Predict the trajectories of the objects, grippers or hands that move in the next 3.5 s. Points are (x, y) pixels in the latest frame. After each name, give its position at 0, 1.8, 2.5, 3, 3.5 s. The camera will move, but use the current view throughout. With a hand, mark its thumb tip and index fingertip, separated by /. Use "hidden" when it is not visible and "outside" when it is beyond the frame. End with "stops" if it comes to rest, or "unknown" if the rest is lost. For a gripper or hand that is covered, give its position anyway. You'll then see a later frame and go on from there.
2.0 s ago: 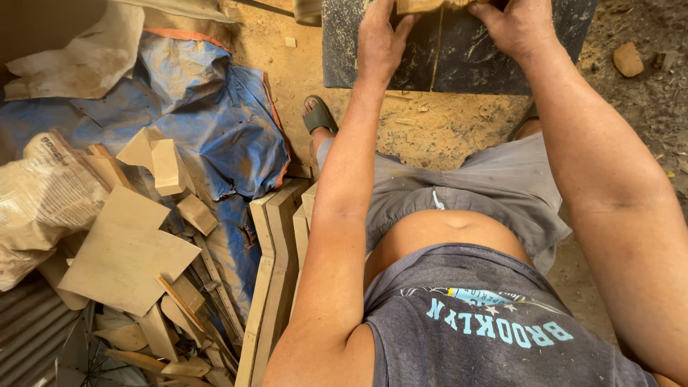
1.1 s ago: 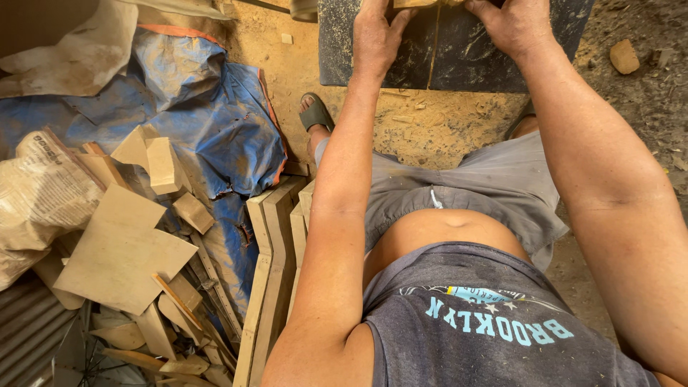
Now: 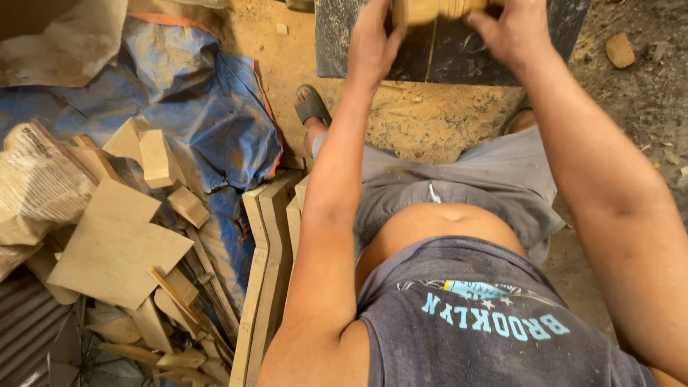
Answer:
carved wooden furniture leg: (440, 10) (421, 24) (401, 27) (422, 63) (441, 122)
left hand: (403, 31)/(394, 3) (389, 41)/(379, 24) (390, 31)/(382, 21) (389, 95)/(381, 82) (418, 175)/(411, 158)

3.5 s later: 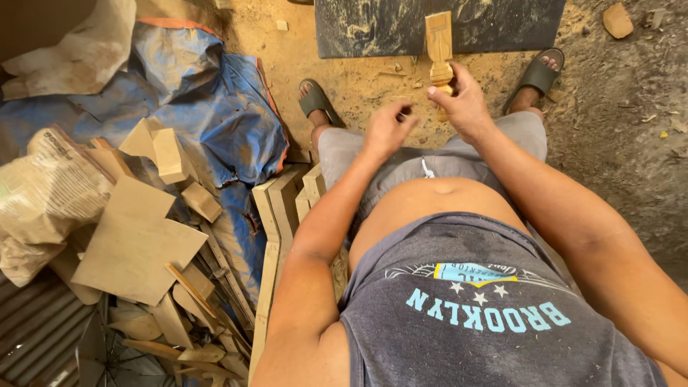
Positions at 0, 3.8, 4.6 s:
carved wooden furniture leg: (441, 60) outside (461, 23)
left hand: (421, 122)/(413, 106) outside (416, 34)/(410, 20)
right hand: (429, 92)/(436, 66) outside (465, 55)/(484, 17)

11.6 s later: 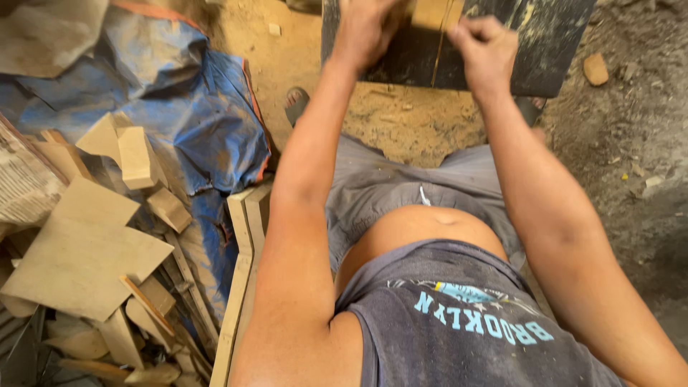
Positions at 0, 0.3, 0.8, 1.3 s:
carved wooden furniture leg: (433, 13) (428, 76) (472, 40) (476, 16)
left hand: (400, 12)/outside (439, 113)/(419, 89) (421, 54)/(418, 43) (424, 35)/(422, 27)
right hand: (452, 29)/(457, 24) (425, 90)/(438, 75) (464, 57)/(473, 28) (469, 39)/(480, 9)

